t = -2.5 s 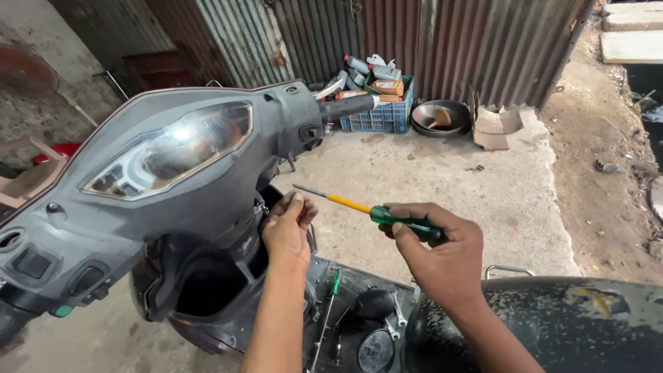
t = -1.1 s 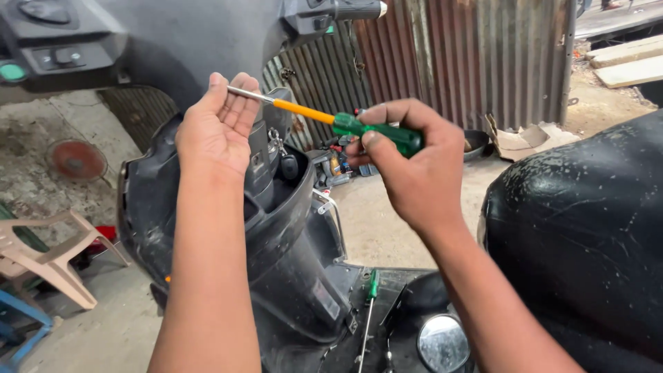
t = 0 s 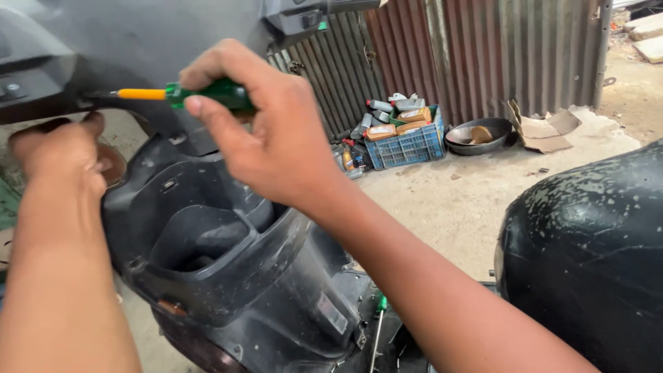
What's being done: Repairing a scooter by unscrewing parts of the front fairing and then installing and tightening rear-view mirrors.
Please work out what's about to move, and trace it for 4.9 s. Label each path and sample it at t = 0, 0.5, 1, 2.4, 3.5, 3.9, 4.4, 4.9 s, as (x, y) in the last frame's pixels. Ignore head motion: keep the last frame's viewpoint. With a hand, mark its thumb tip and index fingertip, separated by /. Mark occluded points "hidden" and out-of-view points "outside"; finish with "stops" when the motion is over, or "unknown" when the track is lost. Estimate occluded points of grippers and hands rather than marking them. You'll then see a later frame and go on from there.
green-handled screwdriver with yellow shaft: (166, 94) (163, 91) hidden (264, 117) (267, 117) (248, 119) (219, 113) (207, 99)
small metal screw: (99, 94) hidden hidden (157, 116) (142, 133) (137, 116) (126, 105) (114, 93)
left hand: (94, 120)/(56, 112) (63, 122)/(30, 112) (89, 138)/(45, 122) (137, 108)/(143, 107) (123, 130)/(136, 132) (116, 100)/(131, 111) (112, 87)/(127, 105) (119, 113)/(129, 91)
right hand: (193, 100)/(196, 87) (208, 120)/(191, 100) unknown

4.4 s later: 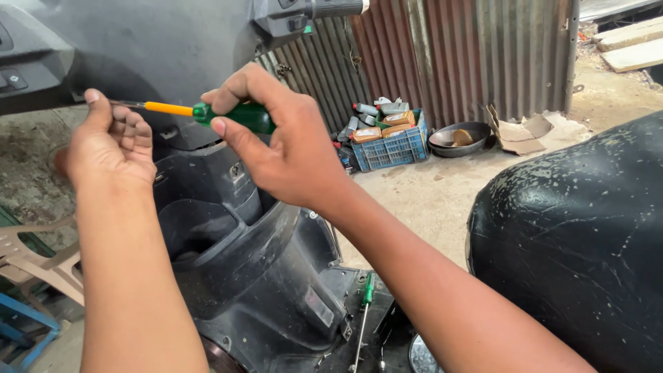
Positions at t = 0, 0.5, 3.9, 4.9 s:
green-handled screwdriver with yellow shaft: (191, 111) (180, 98) (122, 60) (135, 65)
small metal screw: (104, 106) (92, 94) hidden hidden
left hand: (91, 89)/(107, 106) (97, 113)/(108, 92) (15, 124)/(31, 67) (18, 119)/(31, 76)
right hand: (214, 123)/(228, 112) (205, 105)/(216, 91) (149, 69)/(148, 42) (178, 72)/(183, 34)

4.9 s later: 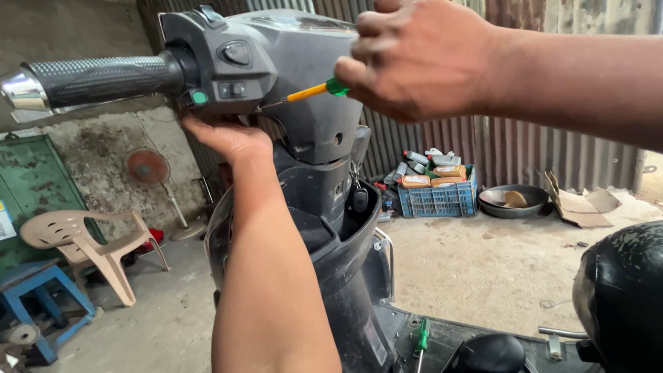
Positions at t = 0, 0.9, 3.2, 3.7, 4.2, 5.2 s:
green-handled screwdriver with yellow shaft: (325, 87) (328, 89) hidden (477, 204) (513, 144) (487, 186)
left hand: (181, 115)/(194, 84) (181, 112)/(196, 80) (401, 219)/(393, 240) outside unknown
right hand: (357, 98)/(371, 69) (351, 101)/(350, 74) unknown

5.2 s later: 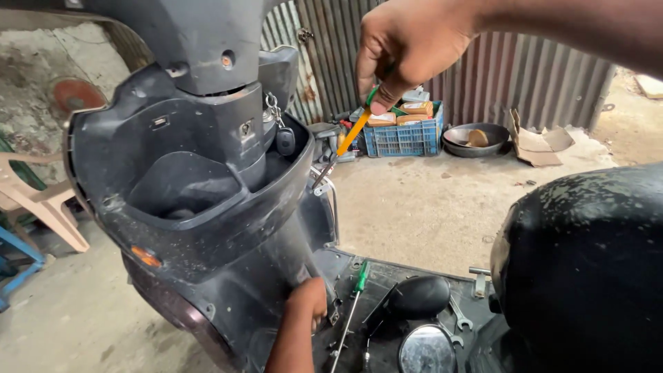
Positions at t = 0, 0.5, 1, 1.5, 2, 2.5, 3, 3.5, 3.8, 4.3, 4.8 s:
green-handled screwdriver with yellow shaft: (365, 117) (404, 108) (404, 29) outside outside outside outside outside outside outside outside
left hand: (324, 314)/(322, 316) (331, 264)/(331, 267) unknown
right hand: (378, 117)/(384, 113) (415, 102)/(423, 105) (423, 35)/(413, 32) outside outside outside outside outside outside outside outside

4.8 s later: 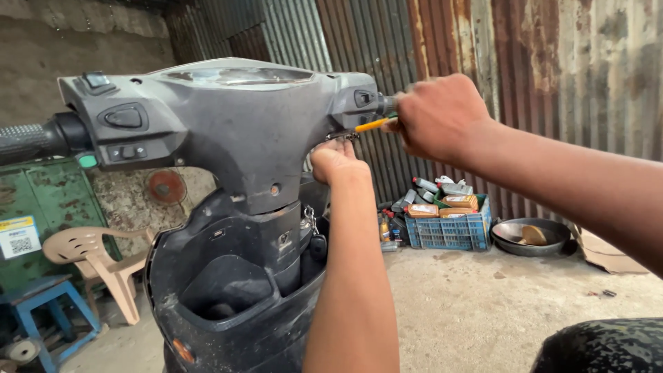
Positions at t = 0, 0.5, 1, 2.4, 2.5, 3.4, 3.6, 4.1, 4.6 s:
green-handled screwdriver with yellow shaft: (386, 121) (393, 141) (388, 140) (394, 128) (393, 134) (392, 119) (389, 115) (393, 124) (395, 127)
left hand: (330, 142)/(329, 139) (324, 142)/(328, 136) (334, 146)/(326, 130) (363, 126)/(369, 127) (364, 124)/(370, 127) (358, 116)/(367, 120) (358, 120)/(364, 121) stops
right hand: (392, 133)/(410, 119) (395, 135)/(430, 148) (393, 138)/(423, 155) (409, 122)/(409, 130) (412, 144)/(405, 125) (447, 116)/(453, 117) (445, 98)/(454, 117) (432, 118)/(423, 115) (438, 113)/(459, 138)

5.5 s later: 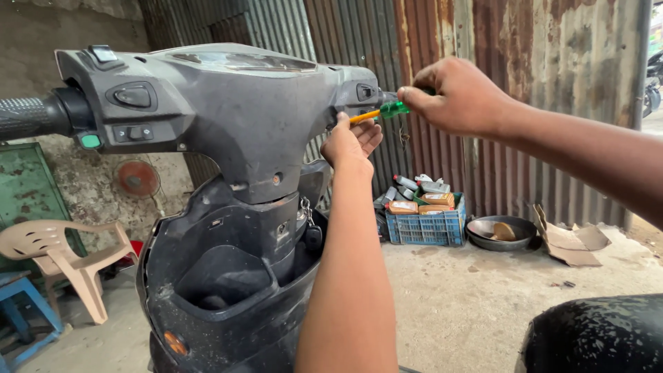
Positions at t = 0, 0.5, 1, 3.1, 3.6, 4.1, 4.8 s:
green-handled screwdriver with yellow shaft: (379, 112) (403, 196) (381, 303) (408, 282) (343, 215) (325, 174) (310, 212)
left hand: (342, 113)/(356, 118) (375, 326)/(367, 334) outside unknown
right hand: (403, 94)/(416, 110) (370, 144)/(378, 141) (352, 290)/(364, 273) (383, 261)/(407, 243) (360, 174)/(375, 188) (367, 154)/(362, 162) (330, 231)/(323, 201)

